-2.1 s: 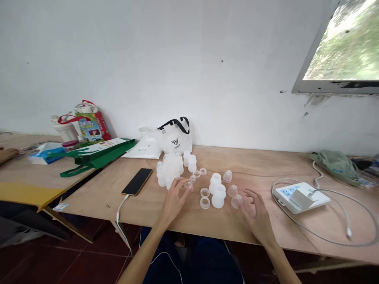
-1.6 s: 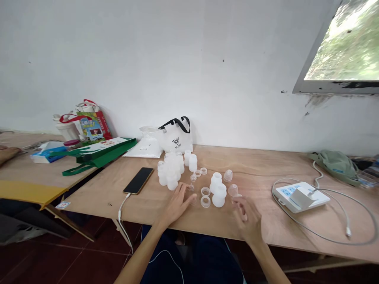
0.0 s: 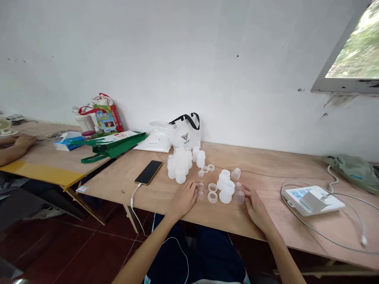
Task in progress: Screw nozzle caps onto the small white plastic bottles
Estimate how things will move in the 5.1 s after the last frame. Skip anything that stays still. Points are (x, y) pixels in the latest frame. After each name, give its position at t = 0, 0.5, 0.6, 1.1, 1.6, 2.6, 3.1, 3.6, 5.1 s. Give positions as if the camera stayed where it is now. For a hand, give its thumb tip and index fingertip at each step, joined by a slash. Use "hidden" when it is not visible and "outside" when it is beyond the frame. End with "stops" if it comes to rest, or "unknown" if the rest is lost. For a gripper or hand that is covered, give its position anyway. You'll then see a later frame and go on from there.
translucent screw ring: (213, 197) (213, 197) (213, 197) (213, 197) (213, 197) (205, 192) (204, 190) (204, 191) (205, 193)
left hand: (196, 189)/(200, 190) (196, 189)/(200, 189) (197, 189)/(200, 189) (196, 189)/(200, 189) (196, 193)/(204, 189) (198, 198)/(205, 196) (195, 199)/(207, 191) (196, 197)/(204, 185) (207, 192)/(206, 188)
right hand: (247, 197)/(240, 186) (246, 200)/(235, 187) (246, 200)/(235, 187) (247, 201)/(235, 187) (246, 201)/(235, 187) (217, 212)/(209, 202) (207, 194)/(207, 188) (207, 194)/(208, 187) (207, 195)/(202, 187)

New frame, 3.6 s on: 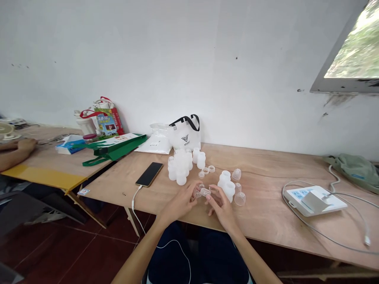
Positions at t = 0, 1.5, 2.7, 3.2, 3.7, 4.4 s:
clear nozzle tip: (199, 194) (205, 196) (204, 196) (202, 202) (202, 201) (204, 195)
left hand: (197, 198)/(205, 187) (208, 194)/(207, 190) (205, 192)/(202, 194) (204, 196)/(198, 197) (202, 197)/(198, 197) (205, 189)/(201, 195)
right hand: (208, 195)/(209, 188) (208, 196)/(203, 189) (206, 199)/(203, 189) (204, 203)/(201, 194) (204, 202)/(202, 195) (207, 197)/(204, 189)

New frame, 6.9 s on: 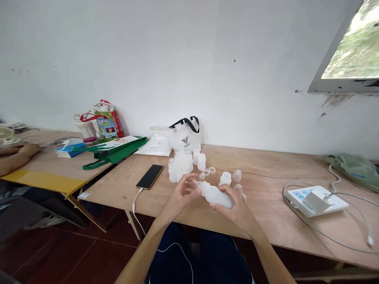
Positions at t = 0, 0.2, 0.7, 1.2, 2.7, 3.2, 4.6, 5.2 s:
white plastic bottle: (217, 196) (218, 197) (217, 198) (219, 200) (250, 198) (228, 199) (217, 198) (197, 194)
translucent screw ring: (199, 187) (202, 188) (204, 190) (205, 194) (237, 193) (216, 191) (205, 191) (200, 180)
clear nozzle tip: (195, 185) (199, 186) (199, 188) (200, 192) (232, 190) (211, 188) (199, 187) (201, 175)
clear dome cap: (243, 198) (243, 198) (243, 198) hidden hidden (217, 210) (199, 187) (201, 175)
left hand: (203, 191)/(201, 179) (204, 196)/(203, 184) (204, 198)/(204, 181) (208, 199)/(209, 187) (213, 202)/(212, 189) (223, 217)/(222, 210) (205, 190)/(203, 183) (199, 186)/(196, 173)
right hand: (211, 203)/(213, 196) (211, 203)/(215, 194) (211, 204)/(214, 194) (214, 206)/(215, 196) (246, 202)/(243, 195) (229, 206)/(223, 200) (212, 201)/(213, 194) (209, 212)/(204, 196)

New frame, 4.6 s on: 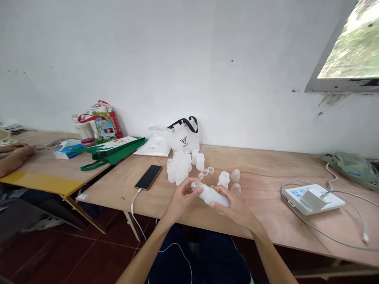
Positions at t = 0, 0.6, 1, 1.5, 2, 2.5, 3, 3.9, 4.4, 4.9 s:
white plastic bottle: (215, 197) (194, 194) (169, 177) (168, 181) stops
translucent screw ring: (203, 190) (198, 180) (166, 167) (166, 174) stops
clear nozzle tip: (197, 187) (199, 174) (165, 162) (165, 170) stops
clear dome cap: (197, 187) (199, 174) (165, 163) (165, 171) stops
left hand: (203, 190)/(201, 183) (197, 186)/(194, 173) (169, 170)/(163, 159) (169, 176)/(164, 169) (185, 184)/(184, 180) (209, 204)/(210, 202) stops
right hand: (210, 201)/(211, 194) (207, 212)/(202, 196) (237, 189)/(232, 188) (243, 191)/(245, 197) (215, 202)/(214, 206) (216, 202)/(216, 203) stops

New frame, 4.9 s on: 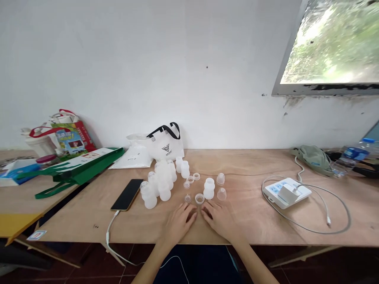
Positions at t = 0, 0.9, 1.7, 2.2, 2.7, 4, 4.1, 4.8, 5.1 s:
translucent screw ring: (200, 199) (200, 199) (200, 199) (200, 199) (200, 202) (196, 205) (197, 205) (196, 210) (195, 208)
clear nozzle tip: (188, 198) (188, 198) (188, 198) (188, 198) (187, 198) (190, 203) (191, 203) (194, 208) (194, 207)
left hand: (196, 213)/(197, 212) (196, 213)/(197, 213) (196, 214)/(197, 213) (188, 207)/(192, 200) (187, 200)/(189, 198) (192, 203)/(190, 206) (192, 203)/(191, 206) (196, 206)/(195, 211) (195, 205)/(193, 210)
right hand: (204, 210)/(203, 212) (204, 210)/(204, 213) (204, 211)/(204, 213) (204, 210)/(200, 202) (203, 209)/(202, 207) (199, 210)/(195, 199) (198, 211)/(194, 199) (198, 214)/(194, 202) (197, 212)/(194, 203)

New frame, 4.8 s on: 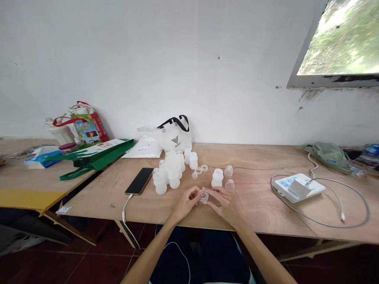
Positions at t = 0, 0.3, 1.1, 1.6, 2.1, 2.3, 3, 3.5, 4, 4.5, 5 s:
right hand: (206, 200)/(202, 189) (205, 199)/(202, 190) (208, 195)/(208, 198) (208, 197)/(211, 201) (204, 199)/(204, 200) (203, 202)/(204, 203) (204, 199)/(205, 201) (203, 200)/(205, 203) stops

